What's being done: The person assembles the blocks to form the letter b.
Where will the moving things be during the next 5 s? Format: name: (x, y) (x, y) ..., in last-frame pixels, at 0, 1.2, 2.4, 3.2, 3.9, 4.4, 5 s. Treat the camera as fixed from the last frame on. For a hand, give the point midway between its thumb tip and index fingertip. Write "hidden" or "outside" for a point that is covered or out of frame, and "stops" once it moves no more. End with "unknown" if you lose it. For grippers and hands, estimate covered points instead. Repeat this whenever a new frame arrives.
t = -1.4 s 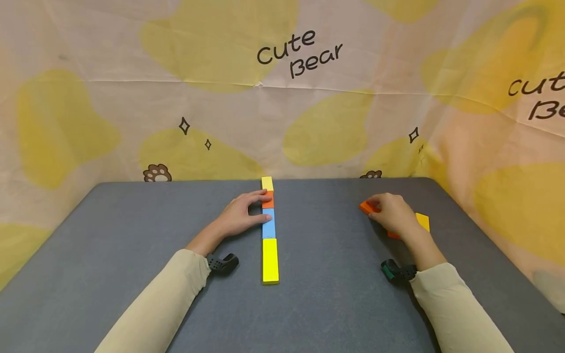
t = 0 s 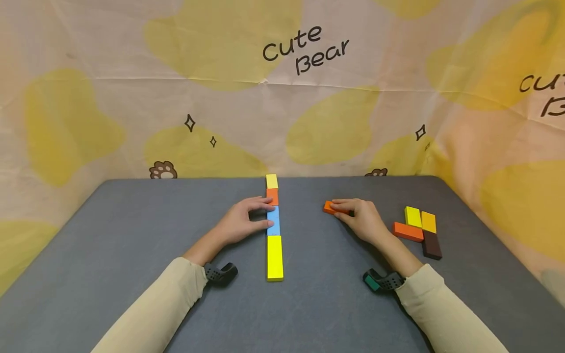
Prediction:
dark orange block: (334, 208) (316, 210) (297, 214) (292, 215) stops
right hand: (330, 209) (310, 212) (292, 215) (286, 217) (282, 217) (283, 217) (309, 201)

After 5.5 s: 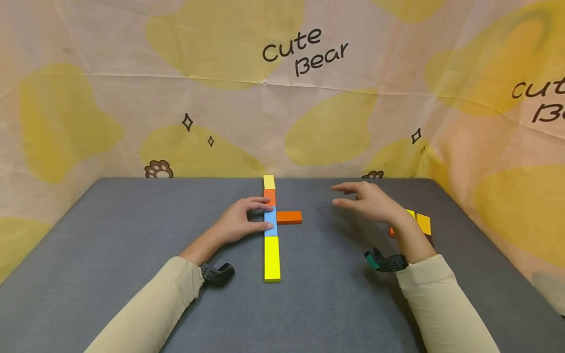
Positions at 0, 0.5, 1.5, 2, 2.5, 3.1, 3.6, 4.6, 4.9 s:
bright yellow block: (411, 214) (411, 214) (411, 214) (407, 220) (398, 215) (394, 213) (394, 213) (374, 211) (365, 211)
right hand: (329, 196) (355, 195) (385, 206) (392, 208) (385, 210) (383, 209) (389, 211) (368, 208) (359, 208)

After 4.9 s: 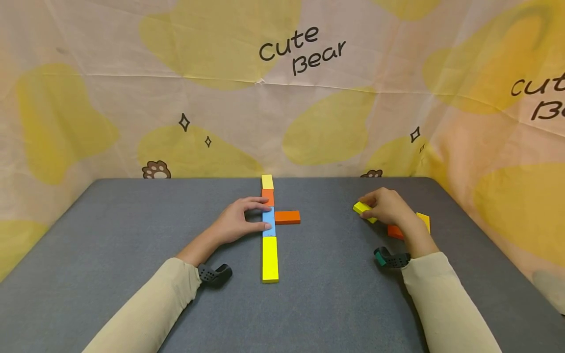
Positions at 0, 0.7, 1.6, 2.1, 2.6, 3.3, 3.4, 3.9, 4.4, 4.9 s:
bright yellow block: (364, 211) (353, 213) (335, 215) (328, 216) (320, 218) stops
right hand: (358, 208) (345, 210) (327, 213) (320, 215) (312, 217) (307, 219) (308, 219) (307, 219) (307, 218) (323, 211)

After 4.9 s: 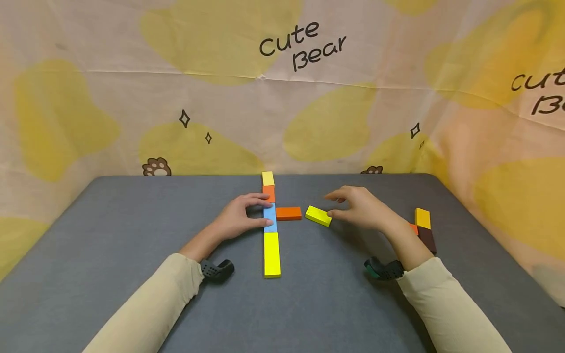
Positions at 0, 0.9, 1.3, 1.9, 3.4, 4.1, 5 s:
red-orange block: (413, 229) (413, 229) (403, 227) (399, 226) (362, 233) (355, 234) (349, 236)
right hand: (323, 207) (391, 214) (394, 220) (387, 225) (351, 229) (347, 233) (342, 238)

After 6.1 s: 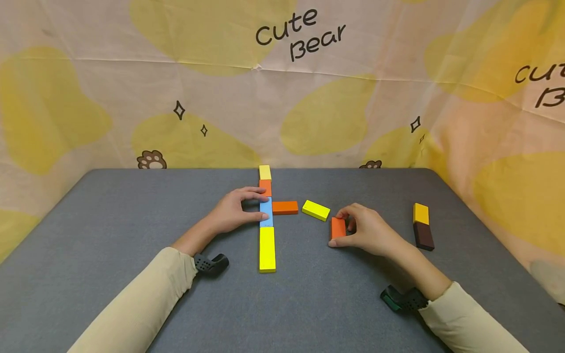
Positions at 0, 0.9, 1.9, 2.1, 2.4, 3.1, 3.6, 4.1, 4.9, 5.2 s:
dark brown block: (424, 236) (424, 236) (424, 236) (424, 236) (423, 235) (420, 239) (403, 248) (382, 255) (357, 263) (357, 265)
right hand: (330, 232) (347, 228) (417, 233) (417, 235) (419, 236) (412, 241) (394, 252) (373, 260) (354, 267) (353, 271)

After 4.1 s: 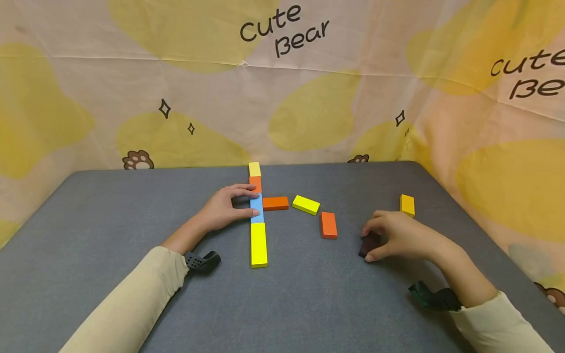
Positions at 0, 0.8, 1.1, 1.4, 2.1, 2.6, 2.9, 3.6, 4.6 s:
dark brown block: (369, 246) (346, 254) (346, 257) (338, 255) (324, 255) stops
right hand: (361, 251) (342, 258) (341, 263) (330, 262) (314, 259) (315, 251) (347, 214) (402, 192) (401, 204)

